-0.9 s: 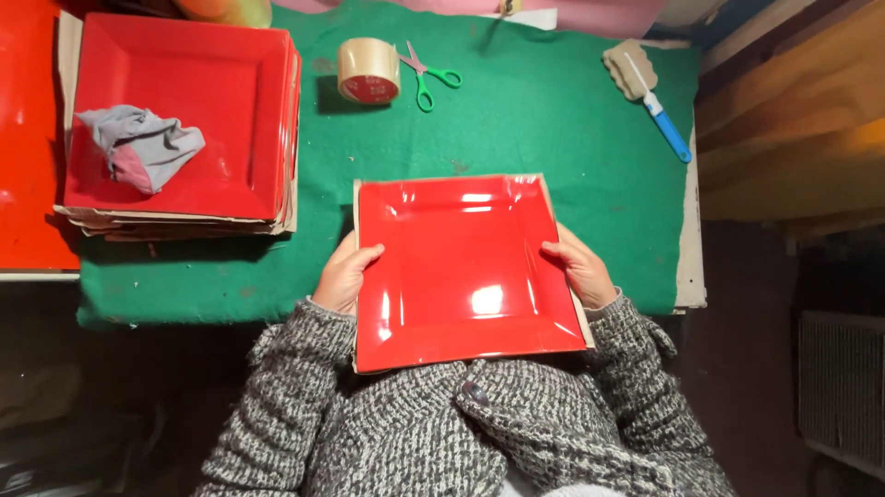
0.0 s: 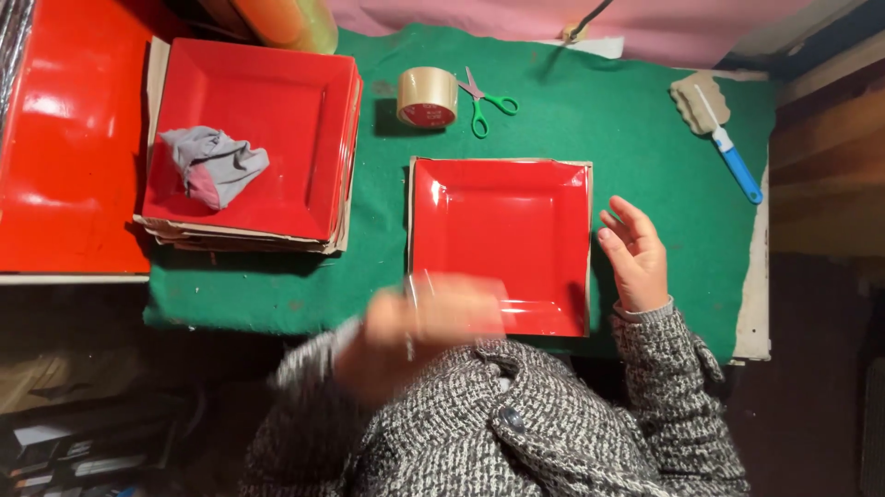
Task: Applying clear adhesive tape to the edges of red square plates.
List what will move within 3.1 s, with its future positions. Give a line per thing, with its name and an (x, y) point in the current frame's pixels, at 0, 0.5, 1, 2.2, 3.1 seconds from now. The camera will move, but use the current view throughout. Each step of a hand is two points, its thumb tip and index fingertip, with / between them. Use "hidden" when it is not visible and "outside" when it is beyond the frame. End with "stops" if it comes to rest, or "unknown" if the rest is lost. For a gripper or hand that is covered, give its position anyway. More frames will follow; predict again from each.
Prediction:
roll of clear adhesive tape: (427, 97) (427, 97) (427, 97) (439, 93) (518, 203)
left hand: (443, 314)/(465, 295) (423, 477)/(420, 485) (430, 456)/(431, 464) (443, 126)/(433, 75) (505, 235)/(500, 185)
right hand: (604, 236)/(616, 202) (580, 242)/(588, 207) (578, 235)/(586, 202) (586, 225)/(601, 187) (546, 232)/(559, 198)

